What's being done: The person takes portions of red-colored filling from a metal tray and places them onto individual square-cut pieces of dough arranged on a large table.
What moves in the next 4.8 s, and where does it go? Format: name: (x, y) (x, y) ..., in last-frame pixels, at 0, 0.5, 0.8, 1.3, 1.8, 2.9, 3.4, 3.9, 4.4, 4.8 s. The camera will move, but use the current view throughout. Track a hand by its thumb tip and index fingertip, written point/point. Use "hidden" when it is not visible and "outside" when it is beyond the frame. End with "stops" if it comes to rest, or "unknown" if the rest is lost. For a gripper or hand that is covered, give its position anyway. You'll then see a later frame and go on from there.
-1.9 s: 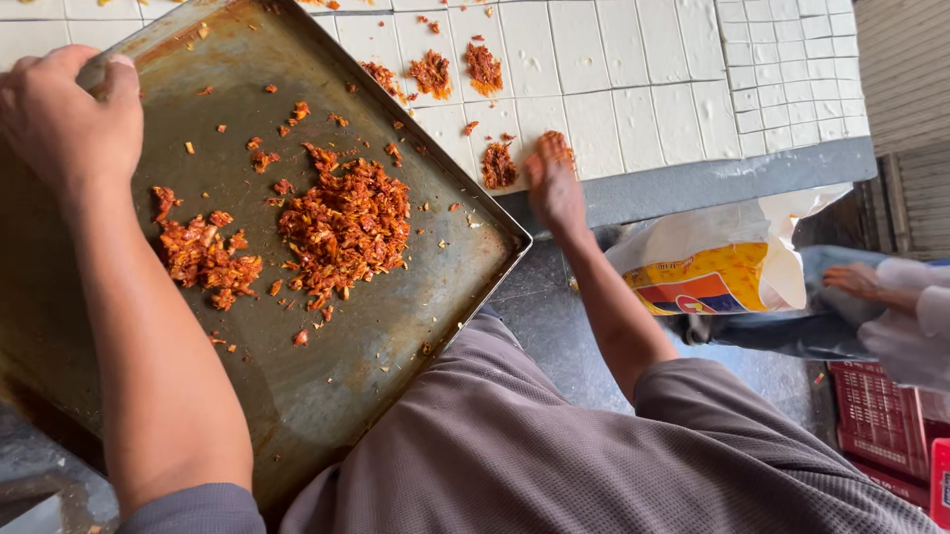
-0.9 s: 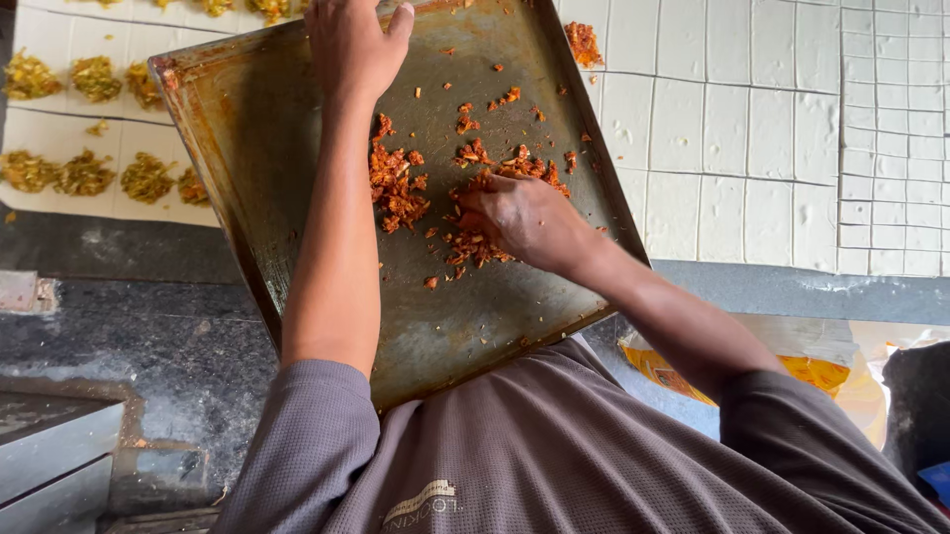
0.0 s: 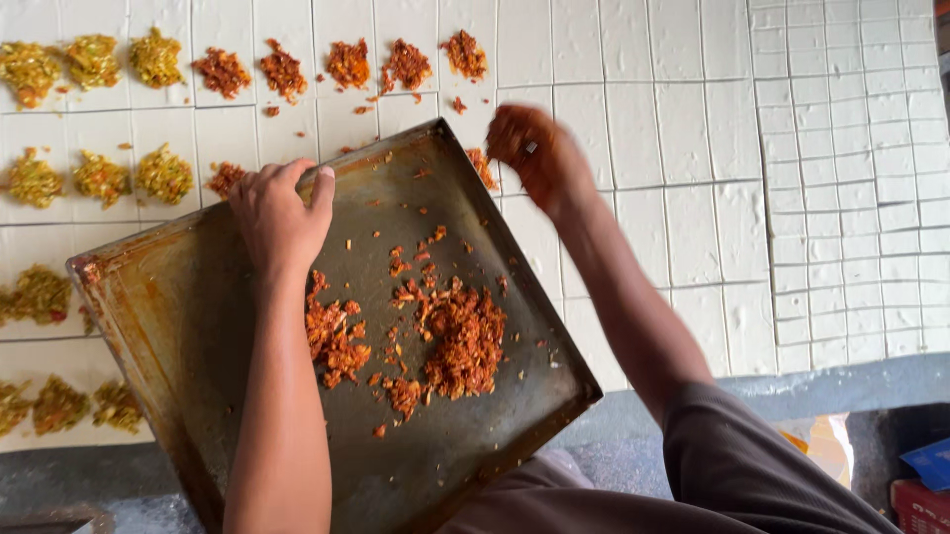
metal baking tray: (338, 334) (325, 325) (332, 326) (290, 358) (353, 391) (361, 402) (374, 381) (413, 338) (381, 327) (373, 343)
heap of red filling: (463, 341) (464, 322) (461, 312) (416, 310) (472, 350) (484, 400) (499, 366) (518, 320) (513, 292) (504, 301)
left hand: (326, 169)/(313, 169) (308, 165)/(288, 158) (295, 171)/(273, 162) (195, 230)/(172, 219) (273, 258)/(246, 250) (299, 267)/(269, 254) (343, 241)/(314, 231) (364, 185)/(345, 182) (342, 180)/(325, 181) (308, 213)/(281, 206)
right hand: (525, 110)/(501, 109) (553, 57)/(538, 48) (554, 90)/(546, 96) (549, 156)/(550, 158) (589, 187)/(563, 191) (479, 496)/(448, 468) (508, 428)/(475, 407) (526, 161)/(500, 154) (540, 84)/(523, 77) (552, 125)/(556, 116)

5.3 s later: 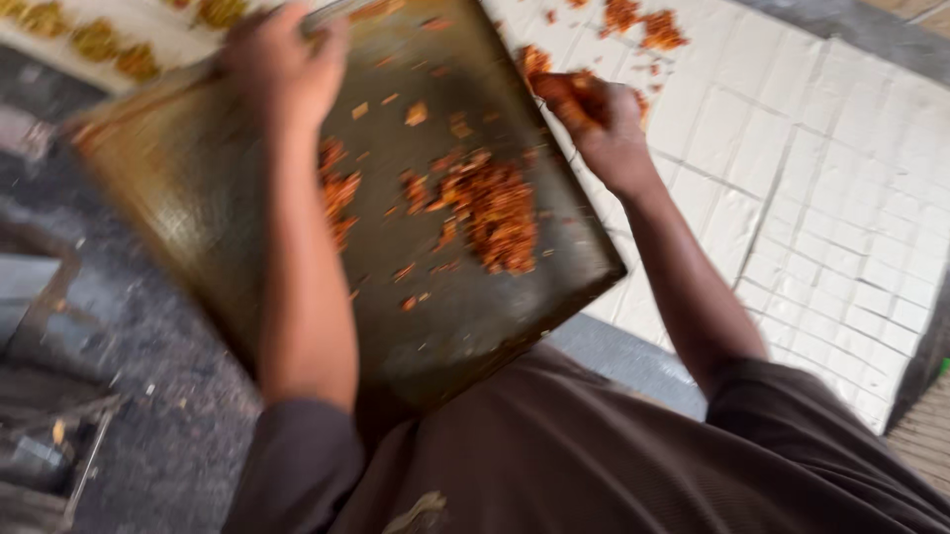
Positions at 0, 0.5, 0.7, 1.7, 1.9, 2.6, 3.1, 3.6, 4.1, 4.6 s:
metal baking tray: (356, 200) (356, 210) (356, 213) (370, 210) (374, 195) (357, 214) (313, 215) (403, 247) (410, 212) (412, 235)
heap of red filling: (496, 211) (499, 268) (505, 255) (510, 223) (512, 212) (498, 231) (454, 237) (518, 262) (533, 242) (532, 268)
right hand: (554, 101)/(550, 79) (506, 254)/(494, 225) (494, 268)/(489, 256) (621, 138)/(618, 123) (615, 155)/(611, 136) (626, 195)/(627, 178) (657, 215)/(654, 205) (674, 236)/(641, 228) (530, 296)/(499, 260) (534, 306)/(502, 279)

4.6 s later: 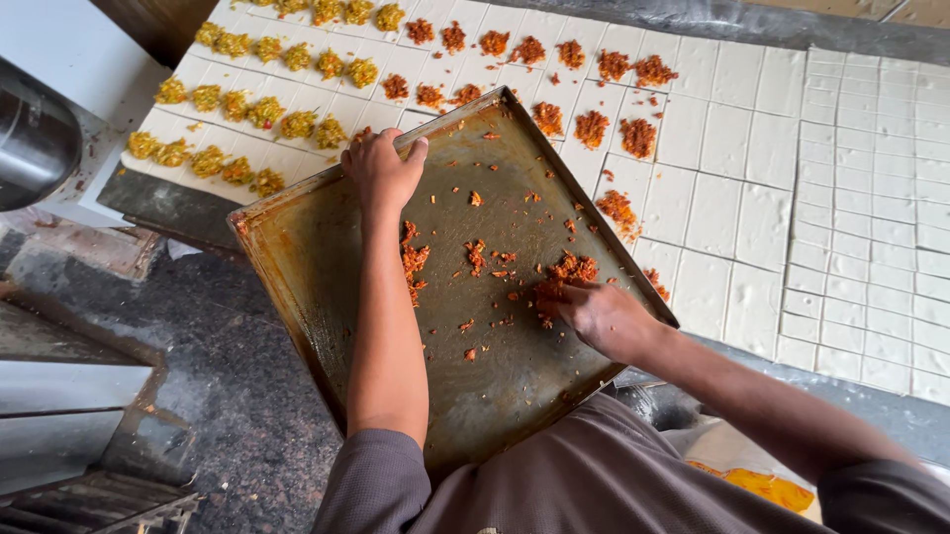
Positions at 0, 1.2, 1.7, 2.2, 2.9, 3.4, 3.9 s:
metal baking tray: (457, 279) (440, 269) (416, 299) (424, 248) (444, 290) (497, 267) (469, 230)
heap of red filling: (564, 282) (567, 258) (565, 295) (594, 290) (607, 320) (674, 173) (699, 56)
left hand: (421, 140)/(396, 132) (395, 135)/(389, 165) (392, 157)/(379, 167) (435, 121)/(423, 132) (450, 146)/(430, 155) (493, 134)/(473, 144) (452, 130)/(432, 137)
right hand: (572, 315)/(540, 295) (666, 146)/(658, 141) (631, 244)/(626, 233) (577, 314)/(570, 265) (614, 352)/(586, 325) (688, 161)/(669, 150) (693, 66)/(686, 58)

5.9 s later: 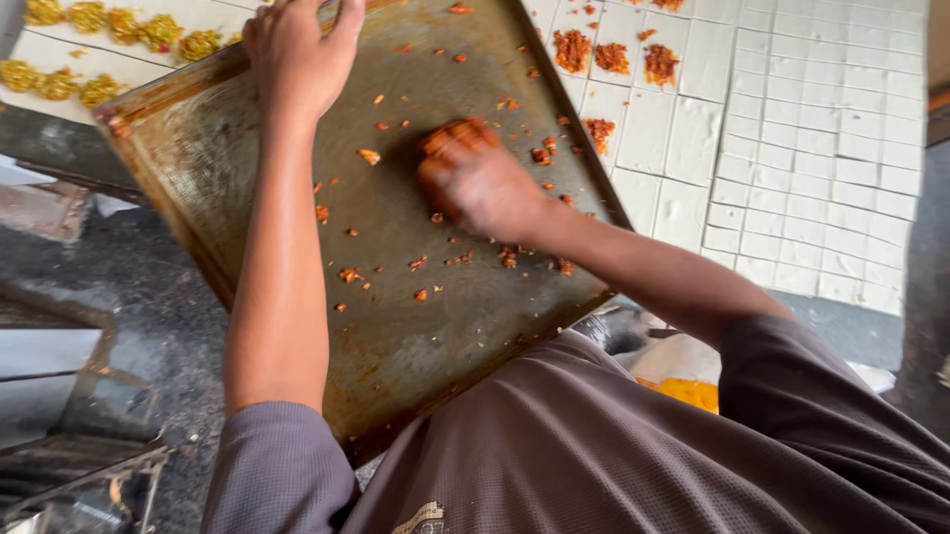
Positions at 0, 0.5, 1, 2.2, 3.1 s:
metal baking tray: (371, 193) hidden hidden (357, 258) (314, 191)
heap of red filling: (453, 148) hidden hidden (478, 215) (447, 162)
right hand: (443, 201)/(431, 181) (593, 171)/(578, 146) (558, 270)/(553, 213) (557, 216)/(562, 232) (526, 202)/(500, 178)

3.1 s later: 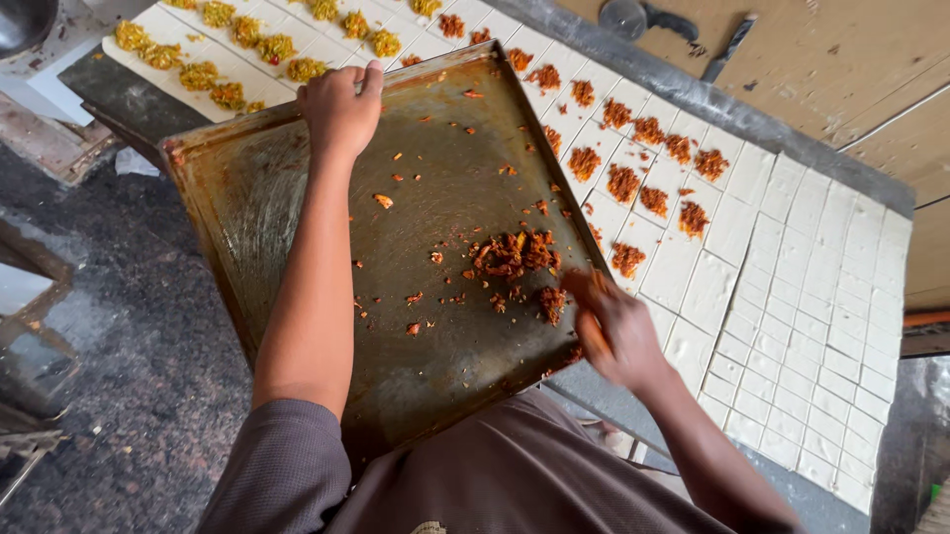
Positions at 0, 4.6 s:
metal baking tray: (389, 245) (371, 221)
heap of red filling: (515, 254) (519, 302)
left hand: (377, 66)/(373, 86) (410, 86)/(397, 89)
right hand: (593, 316)/(572, 287) (532, 341)/(510, 302)

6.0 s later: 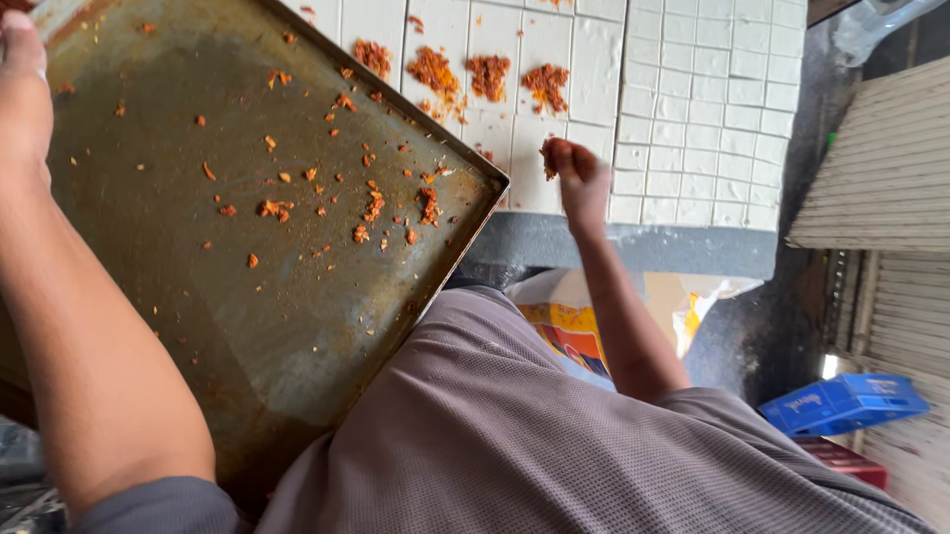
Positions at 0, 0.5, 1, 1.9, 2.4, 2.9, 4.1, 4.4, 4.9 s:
metal baking tray: (193, 223) (195, 230) (183, 234) (161, 242) (174, 237) (187, 231) (160, 166) (155, 170) (146, 182)
heap of red filling: (552, 157) (572, 178) (584, 191) (576, 93) (547, 67) stops
left hand: (20, 30)/(29, 46) (52, 27)/(37, 31) unknown
right hand: (561, 149)/(547, 144) (570, 180)/(562, 168) (585, 227)/(575, 196) (549, 115)/(559, 104) (408, 280)/(398, 242) (239, 283)/(230, 264) outside/(297, 9) outside (222, 183)/(171, 161)

